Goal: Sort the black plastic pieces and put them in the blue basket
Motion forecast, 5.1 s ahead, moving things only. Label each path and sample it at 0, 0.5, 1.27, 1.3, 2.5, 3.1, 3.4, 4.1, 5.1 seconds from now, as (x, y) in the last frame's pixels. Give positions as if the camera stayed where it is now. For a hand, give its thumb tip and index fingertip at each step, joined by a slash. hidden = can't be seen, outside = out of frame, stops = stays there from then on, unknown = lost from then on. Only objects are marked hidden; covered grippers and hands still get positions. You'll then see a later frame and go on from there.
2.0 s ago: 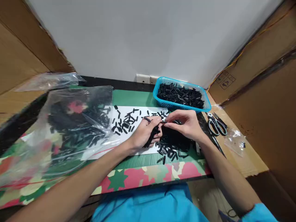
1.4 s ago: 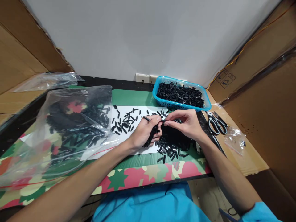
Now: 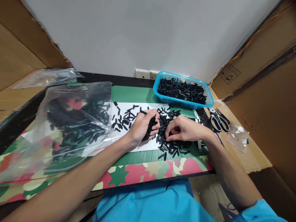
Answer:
handful of black plastic pieces: (151, 126) (153, 128) (155, 130) (155, 130) (151, 127) (153, 130) stops
small black plastic piece: (166, 138) (166, 129) (165, 117) (165, 117) hidden hidden hidden hidden hidden
small black plastic piece: hidden hidden hidden hidden (162, 129) (163, 118) stops
left hand: (160, 109)/(156, 119) (165, 112)/(159, 122) (167, 114)/(160, 125) (167, 113)/(160, 125) (162, 110)/(158, 121) (164, 113)/(158, 125) stops
right hand: (165, 141)/(167, 141) (168, 131)/(168, 132) (168, 122)/(167, 117) (168, 123)/(167, 117) (163, 130)/(164, 132) (166, 118)/(167, 119) (164, 121)/(166, 118) stops

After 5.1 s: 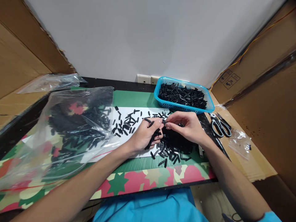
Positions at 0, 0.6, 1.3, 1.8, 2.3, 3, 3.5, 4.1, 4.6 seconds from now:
handful of black plastic pieces: (154, 135) (154, 135) (156, 137) (154, 134) (154, 133) (149, 131) (147, 127) (151, 130) (155, 136)
small black plastic piece: (164, 122) (163, 121) (165, 123) (163, 122) (163, 122) (198, 100) hidden hidden hidden
small black plastic piece: hidden hidden hidden hidden hidden hidden (154, 155) (163, 125) (164, 125)
left hand: (167, 119)/(160, 130) (167, 119)/(160, 128) (168, 120)/(160, 131) (164, 117)/(158, 129) (164, 116)/(157, 128) (158, 113)/(154, 125) (155, 109)/(152, 120) (161, 113)/(155, 125) (165, 120)/(159, 132)
right hand: (165, 126)/(166, 123) (167, 123)/(164, 125) (168, 121)/(166, 126) (166, 125)/(168, 112) (166, 124)/(167, 112) (198, 101)/(198, 100) (156, 160)/(153, 156) (165, 127)/(167, 126) (166, 129)/(168, 121)

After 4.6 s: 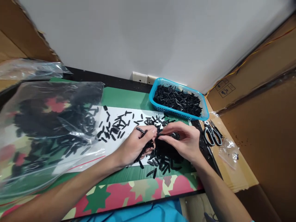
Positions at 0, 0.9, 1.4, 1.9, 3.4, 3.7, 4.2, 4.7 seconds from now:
left hand: (160, 130)/(153, 141) (162, 131)/(152, 146) (158, 129)/(151, 144) (160, 134)/(152, 148) (161, 135)/(157, 149) (161, 136)/(156, 149) (162, 139)/(153, 151) (159, 135)/(154, 149)
right hand: (160, 139)/(163, 131) (159, 141)/(162, 137) (162, 136)/(161, 136) (161, 140)/(159, 142) (160, 143)/(160, 149) (158, 144)/(161, 150) (163, 145)/(164, 156) (159, 141)/(161, 153)

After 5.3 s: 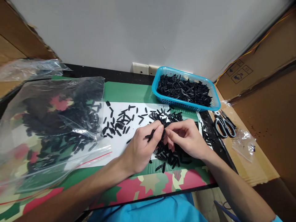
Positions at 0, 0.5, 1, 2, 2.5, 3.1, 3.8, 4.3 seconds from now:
handful of black plastic pieces: (151, 136) (150, 137) (148, 136) (151, 139) (152, 140) (140, 124) (144, 126) (148, 138)
left hand: (165, 127)/(162, 144) (164, 126)/(159, 142) (163, 125)/(159, 142) (162, 122)/(158, 139) (164, 123)/(156, 139) (144, 109)/(142, 120) (147, 108)/(146, 120) (158, 116)/(154, 130)
right hand: (162, 134)/(166, 145) (158, 138)/(164, 142) (164, 130)/(166, 134) (165, 124)/(168, 136) (165, 125)/(175, 142) (185, 101)/(187, 98) (150, 165)/(150, 164) (160, 125)/(163, 120)

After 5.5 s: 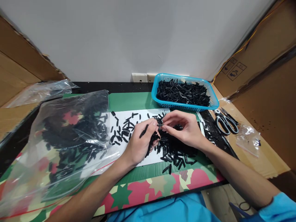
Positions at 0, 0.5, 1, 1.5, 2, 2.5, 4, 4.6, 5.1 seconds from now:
small black plastic piece: (160, 125) (159, 124) (160, 126) (159, 124) (159, 125) (159, 125) (160, 125) (167, 123) (188, 102)
right hand: (163, 128)/(163, 122) (162, 126)/(161, 124) (162, 126)/(162, 132) (163, 125)/(162, 131) (161, 128)/(160, 132) (161, 127)/(160, 133) (162, 126)/(164, 135) (168, 121)/(170, 133) (188, 99)/(190, 112)

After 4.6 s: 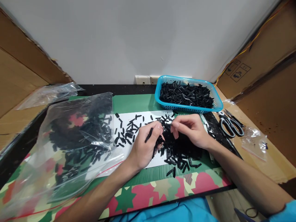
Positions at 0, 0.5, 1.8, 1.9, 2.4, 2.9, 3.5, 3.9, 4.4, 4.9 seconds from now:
small black plastic piece: (172, 125) (193, 104) hidden hidden hidden hidden hidden hidden hidden hidden
small black plastic piece: hidden hidden hidden hidden hidden hidden hidden hidden (167, 136) (169, 128)
left hand: (164, 125)/(161, 138) (162, 123)/(159, 138) (162, 120)/(160, 134) (162, 120)/(160, 134) (167, 124)/(163, 138) (170, 129)/(166, 142) (165, 121)/(161, 136) (165, 122)/(161, 136) (164, 122)/(160, 136) (167, 124)/(163, 139)
right hand: (174, 123)/(175, 134) (193, 100)/(195, 114) (171, 159)/(171, 157) (171, 160)/(171, 158) (171, 132)/(172, 134) (170, 130)/(170, 128) (170, 171)/(170, 162) (171, 166)/(170, 165) (171, 139)/(170, 135) (171, 131)/(171, 125)

